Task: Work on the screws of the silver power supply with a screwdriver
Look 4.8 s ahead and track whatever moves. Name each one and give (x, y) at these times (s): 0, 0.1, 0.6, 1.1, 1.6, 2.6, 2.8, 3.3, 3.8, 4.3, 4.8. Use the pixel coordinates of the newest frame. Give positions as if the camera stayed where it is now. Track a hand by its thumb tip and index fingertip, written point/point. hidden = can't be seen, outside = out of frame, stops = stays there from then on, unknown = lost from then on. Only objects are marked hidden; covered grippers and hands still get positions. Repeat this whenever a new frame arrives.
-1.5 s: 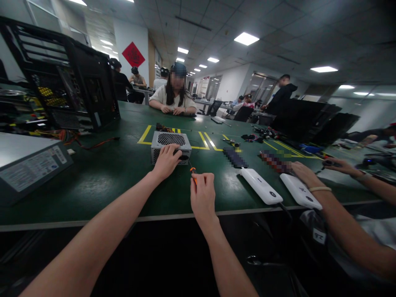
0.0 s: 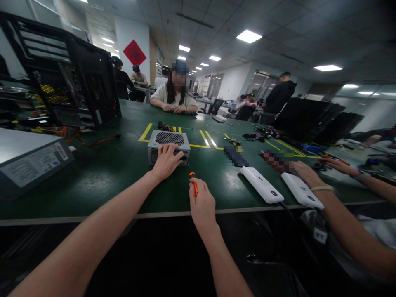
right hand: (194, 185)/(192, 180) (193, 184)/(193, 178) (189, 185)/(190, 179) (193, 185)/(190, 177) (185, 187)/(186, 177) (194, 188)/(191, 181) (190, 187)/(189, 179) (193, 188)/(191, 181) (192, 183)/(192, 178) (187, 186)/(184, 180) (193, 189)/(190, 182)

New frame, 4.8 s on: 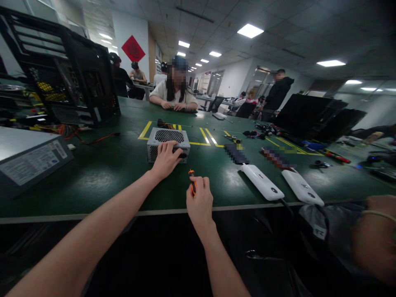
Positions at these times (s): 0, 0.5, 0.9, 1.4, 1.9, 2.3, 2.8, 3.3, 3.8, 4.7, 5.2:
left hand: (180, 158)/(182, 153) (179, 157)/(182, 153) (180, 157)/(182, 153) (179, 157)/(181, 153) (180, 157)/(181, 153) (182, 157)/(179, 156) (179, 155)/(181, 161) (179, 156)/(182, 160) (180, 155)/(183, 159) (179, 156)/(182, 158) (181, 159)/(181, 162)

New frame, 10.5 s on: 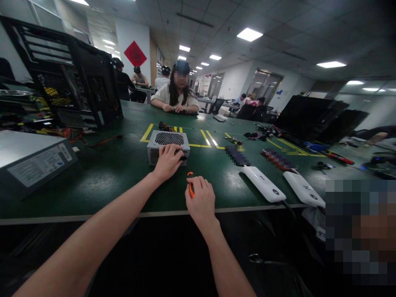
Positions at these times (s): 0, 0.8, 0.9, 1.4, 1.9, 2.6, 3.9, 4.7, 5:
right hand: (191, 186)/(188, 183) (192, 182)/(192, 177) (192, 182)/(193, 176) (195, 185)/(194, 182) (195, 186)/(194, 182) (190, 184)/(193, 180) (197, 181)/(198, 180) (190, 178)/(185, 179) (197, 180)/(195, 175)

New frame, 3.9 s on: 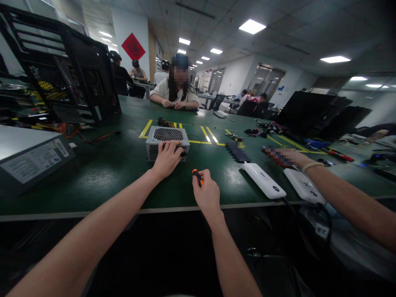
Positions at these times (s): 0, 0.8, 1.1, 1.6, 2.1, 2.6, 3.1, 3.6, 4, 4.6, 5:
right hand: (197, 178)/(198, 177) (190, 174)/(185, 176) (197, 176)/(196, 171) (195, 176)/(190, 172) (193, 178)/(188, 172) (193, 176)/(190, 168) (193, 176)/(194, 167) (188, 176)/(186, 172) stops

